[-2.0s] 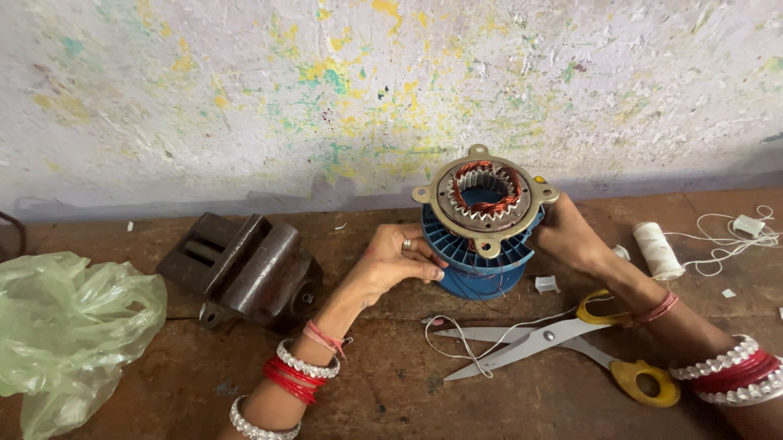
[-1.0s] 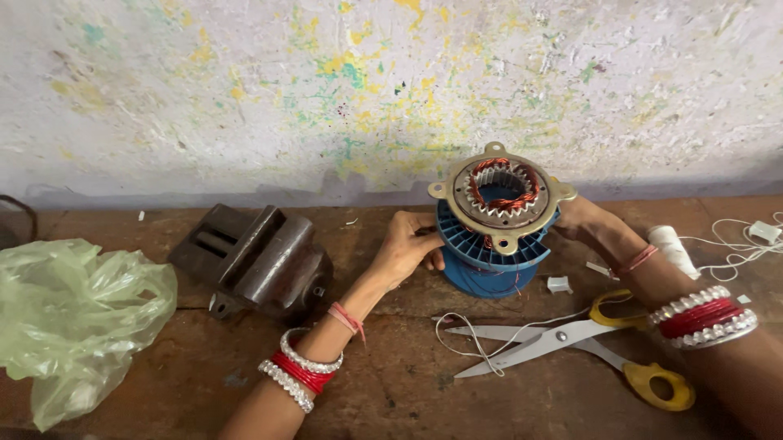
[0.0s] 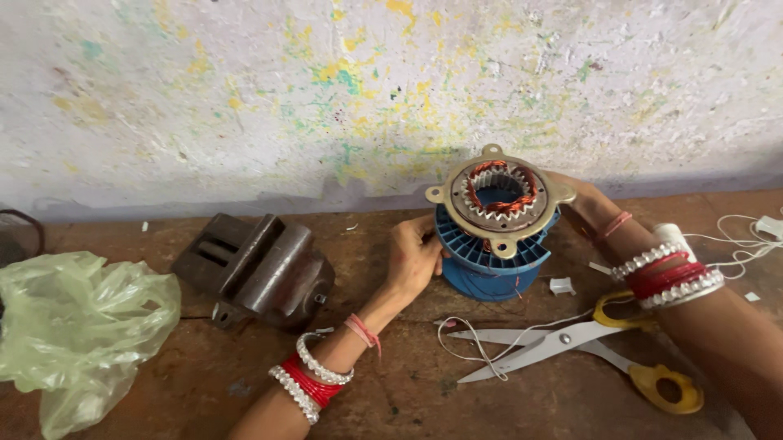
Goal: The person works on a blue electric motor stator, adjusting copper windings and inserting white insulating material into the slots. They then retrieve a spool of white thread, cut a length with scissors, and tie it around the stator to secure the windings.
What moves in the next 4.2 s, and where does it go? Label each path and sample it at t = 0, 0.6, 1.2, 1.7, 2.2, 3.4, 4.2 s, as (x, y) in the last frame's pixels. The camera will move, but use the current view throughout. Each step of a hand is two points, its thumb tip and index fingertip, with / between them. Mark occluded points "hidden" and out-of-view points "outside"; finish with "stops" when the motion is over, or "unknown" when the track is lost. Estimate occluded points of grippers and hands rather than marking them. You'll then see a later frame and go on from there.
left hand: (449, 225)/(455, 237) (446, 224)/(452, 237) (447, 227)/(452, 243) (449, 230)/(440, 243) (455, 237)/(449, 242) (462, 254)/(457, 241) (469, 269)/(465, 253)
right hand: (512, 190)/(499, 172) (507, 187)/(508, 188) (542, 190)/(532, 207) (538, 271)/(522, 219) (565, 202)/(538, 194) (620, 145)/(616, 156) (508, 284)/(505, 272)

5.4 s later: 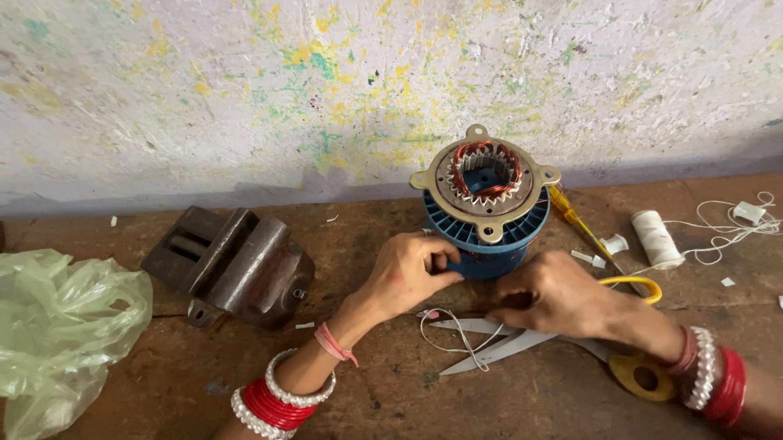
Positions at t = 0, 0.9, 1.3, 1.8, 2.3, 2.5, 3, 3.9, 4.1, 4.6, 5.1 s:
yellow-handled scissors: (544, 336) (544, 336) (544, 336) (544, 336) (544, 336) (544, 336) (544, 336) (551, 315) (535, 307) (505, 312) (489, 304)
length of white thread: (495, 332) (495, 332) (495, 332) (495, 332) (495, 332) (495, 332) (495, 332) (527, 293) (519, 279) (518, 265) (519, 255)
left hand: (459, 276)/(456, 261) (441, 250)/(424, 223) (421, 244)/(421, 226) (395, 235)/(405, 239) (412, 227)/(414, 225) (420, 229)/(422, 224) (401, 213)/(415, 220) (410, 218)/(414, 221) (410, 218)/(415, 221) (410, 223)/(415, 228) (410, 231)/(415, 234)
right hand: (499, 310)/(492, 303) (503, 284)/(493, 274) (513, 283)/(502, 263) (546, 254)/(527, 250) (600, 227)/(594, 222) (619, 328)/(597, 303) (648, 383)/(599, 296) (602, 383)/(585, 325) (588, 384)/(574, 324) (529, 309)/(510, 342) (494, 310)/(497, 339)

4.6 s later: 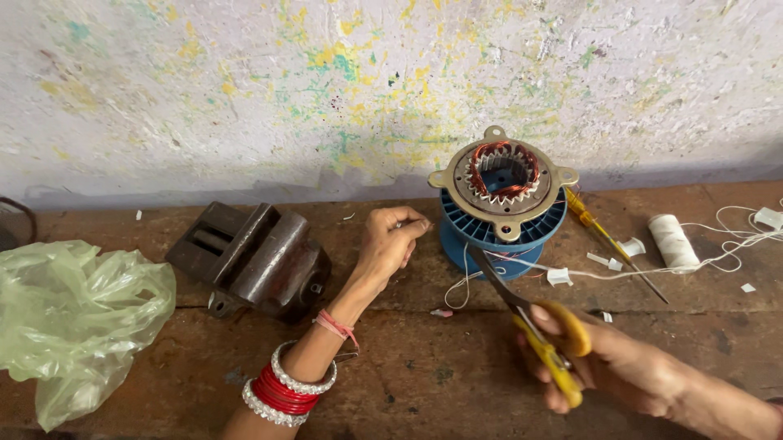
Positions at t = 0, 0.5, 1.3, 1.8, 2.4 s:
yellow-handled scissors: (519, 312) (502, 303) (519, 333) stops
length of white thread: (532, 265) (534, 255) (503, 322) stops
left hand: (424, 223)/(429, 227) (424, 231)/(428, 234) (443, 247)/(446, 256) (487, 280)/(489, 287) (499, 287)/(507, 289)
right hand: (543, 309)/(523, 343) (507, 310)/(510, 339) (547, 305)/(537, 286) (522, 295)/(515, 278) (538, 281)/(526, 266)

